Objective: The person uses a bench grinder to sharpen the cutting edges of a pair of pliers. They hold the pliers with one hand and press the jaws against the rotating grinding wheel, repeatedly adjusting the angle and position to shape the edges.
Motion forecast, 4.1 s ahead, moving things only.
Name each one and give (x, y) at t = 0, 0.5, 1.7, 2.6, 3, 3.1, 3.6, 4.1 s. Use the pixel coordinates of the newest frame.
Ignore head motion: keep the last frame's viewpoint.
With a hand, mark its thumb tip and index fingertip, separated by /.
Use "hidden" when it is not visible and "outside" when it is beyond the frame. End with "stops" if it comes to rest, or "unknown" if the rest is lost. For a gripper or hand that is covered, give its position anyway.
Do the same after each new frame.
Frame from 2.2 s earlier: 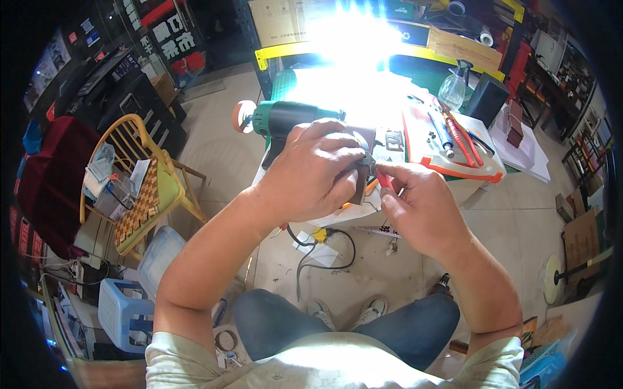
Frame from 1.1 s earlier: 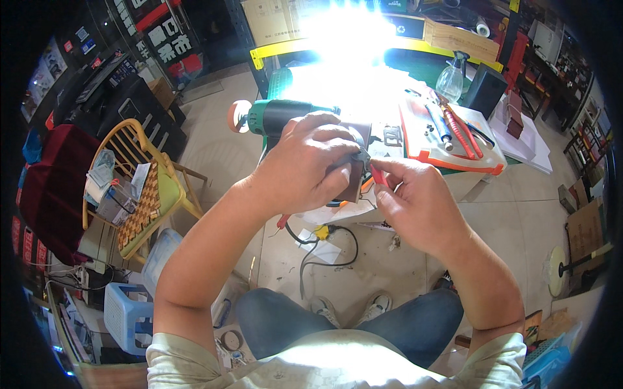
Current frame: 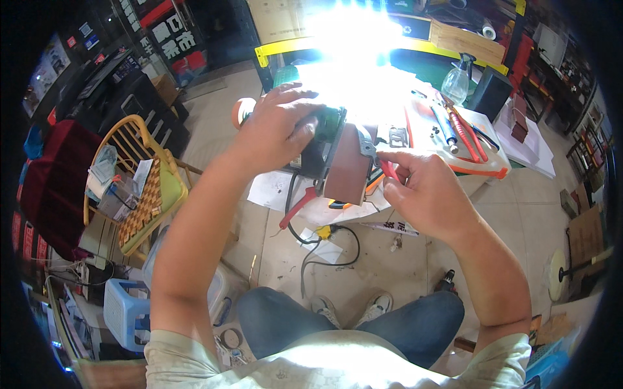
red-handled pruning shear half with blade: (386, 167) (388, 168) (395, 176) (403, 174) stops
right hand: (393, 184)/(384, 157) (395, 182)/(383, 162) (406, 192)/(389, 170) (411, 187)/(394, 165) stops

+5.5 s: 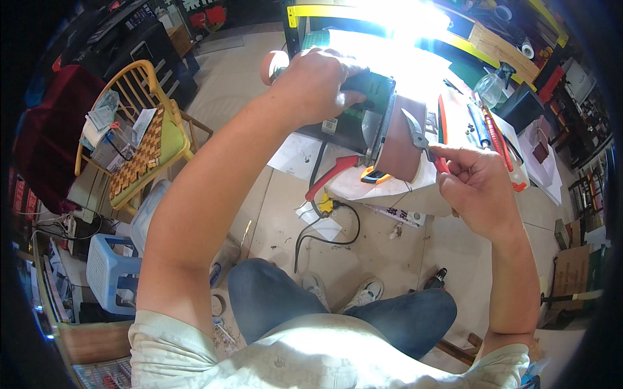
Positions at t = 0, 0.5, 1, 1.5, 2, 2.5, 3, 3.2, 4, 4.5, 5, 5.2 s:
red-handled pruning shear half with blade: (440, 163) (442, 167) (439, 167) (441, 169) (447, 249) (374, 293) (369, 301) (370, 301) stops
left hand: (358, 95)/(358, 68) (356, 97)/(357, 70) (358, 96)/(359, 69) (358, 96)/(358, 70) (343, 131)/(338, 94) (361, 280)/(367, 254) (365, 280)/(369, 266) (364, 277)/(370, 266) (340, 253)/(350, 245) (348, 268)/(356, 251) (355, 276)/(361, 253) (354, 274)/(360, 254)
right hand: (448, 178)/(432, 154) (449, 182)/(433, 157) (447, 181)/(432, 156) (447, 185)/(434, 159) (460, 267)/(447, 233) (392, 302)/(372, 276) (381, 313)/(373, 287) (382, 313)/(373, 289) (387, 312)/(380, 287) (385, 310)/(378, 287) stops

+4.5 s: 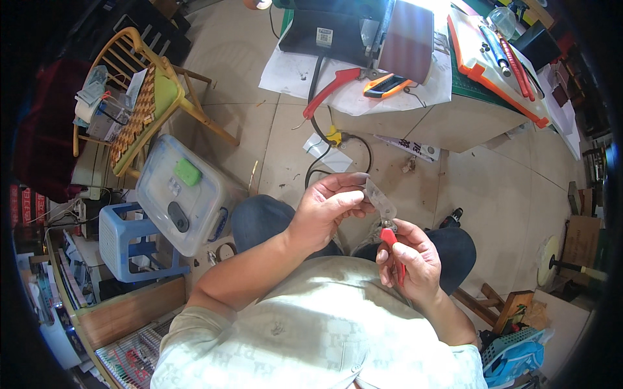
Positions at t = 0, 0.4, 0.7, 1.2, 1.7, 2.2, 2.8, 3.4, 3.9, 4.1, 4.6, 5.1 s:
red-handled pruning shear half with blade: (388, 235) (389, 234) (387, 233) (418, 185) (462, 126) (450, 69) (446, 68) (443, 70) (444, 75) (446, 76) (447, 77) (452, 77)
left hand: (358, 196)/(365, 178) (365, 205)/(372, 179) (365, 203)/(371, 180) (392, 177)/(388, 140) (340, 131)/(330, 97) (349, 41)/(352, 15) (369, 16)/(384, 6) (371, 26)/(390, 14) (376, 27)/(394, 15) (376, 29)/(395, 17) (379, 31)/(398, 22) (381, 32)/(400, 25)
right hand: (401, 247)/(392, 220) (401, 245)/(392, 218) (400, 243)/(392, 218) (420, 193)/(418, 187) (465, 104)/(461, 116) (444, 49)/(445, 60) (441, 48)/(441, 58) (440, 50)/(438, 61) (442, 51)/(440, 63) (441, 54)/(439, 64) (444, 55)/(442, 68) (445, 57)/(445, 67)

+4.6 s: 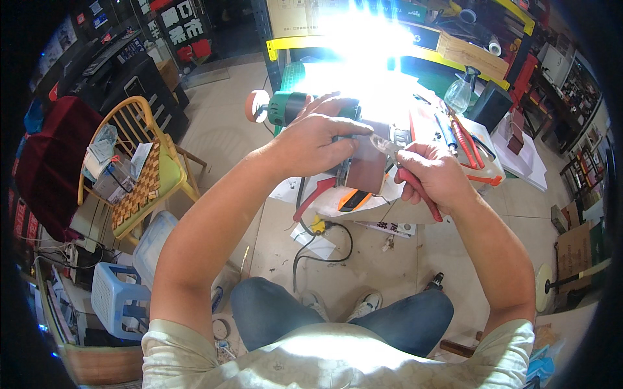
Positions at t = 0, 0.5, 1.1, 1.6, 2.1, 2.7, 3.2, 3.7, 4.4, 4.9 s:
red-handled pruning shear half with blade: (403, 172) (407, 172) (411, 172) (416, 171) (419, 170) (420, 167) (414, 168) (411, 167) (409, 168) (418, 170)
right hand: (399, 155)/(400, 165) (401, 156)/(402, 163) (403, 158)/(407, 160) (410, 154)/(411, 161) (410, 154)/(413, 159) (412, 151)/(416, 161) (405, 152)/(409, 155) (406, 150)/(406, 154) (406, 152)/(405, 154) (409, 154)/(412, 159)

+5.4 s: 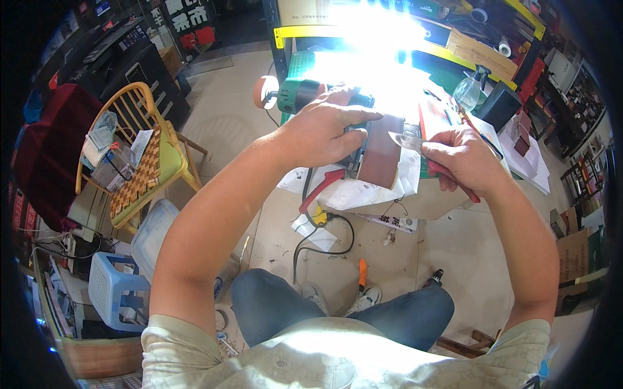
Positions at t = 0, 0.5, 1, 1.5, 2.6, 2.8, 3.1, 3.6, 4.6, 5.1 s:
red-handled pruning shear half with blade: (431, 165) (422, 164) (418, 163) (420, 163) (435, 159) (436, 159) (438, 158) (441, 155) (450, 245) (445, 219)
left hand: (358, 133)/(375, 114) (358, 132)/(375, 111) (359, 130)/(374, 113) (358, 130)/(374, 112) (357, 131)/(374, 112) (358, 131)/(375, 112) (360, 133)/(376, 113) (363, 128)/(376, 108) (342, 114)/(347, 93) (347, 114)/(351, 91)
right hand: (425, 148)/(428, 158) (416, 148)/(421, 151) (415, 146)/(412, 148) (415, 146)/(413, 151) (435, 148)/(439, 159) (434, 145)/(446, 163) (437, 144)/(447, 159) (433, 140)/(435, 149) (446, 236)/(426, 229) (447, 198)/(429, 204)

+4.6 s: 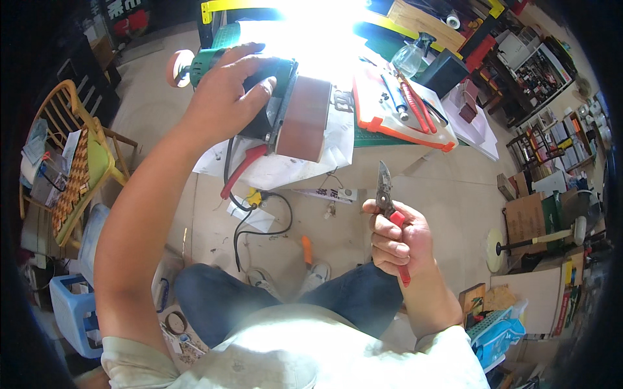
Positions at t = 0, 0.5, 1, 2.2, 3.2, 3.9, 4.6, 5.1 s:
red-handled pruning shear half with blade: (395, 218) (387, 190) (347, 136) (361, 142) (401, 151) (416, 217) (404, 221) (390, 183)
left hand: (263, 83)/(269, 60) (268, 83)/(273, 57) (275, 86)/(283, 62) (289, 99)/(302, 79) (284, 96)/(296, 73) (276, 93)/(287, 71) (272, 93)/(285, 70) (278, 96)/(291, 70)
right hand: (390, 207)/(367, 203) (388, 167)/(367, 175) (340, 106)/(337, 118) (349, 116)/(352, 129) (393, 125)/(377, 137) (418, 217)/(409, 207) (400, 209)/(396, 209) (390, 151)/(375, 170)

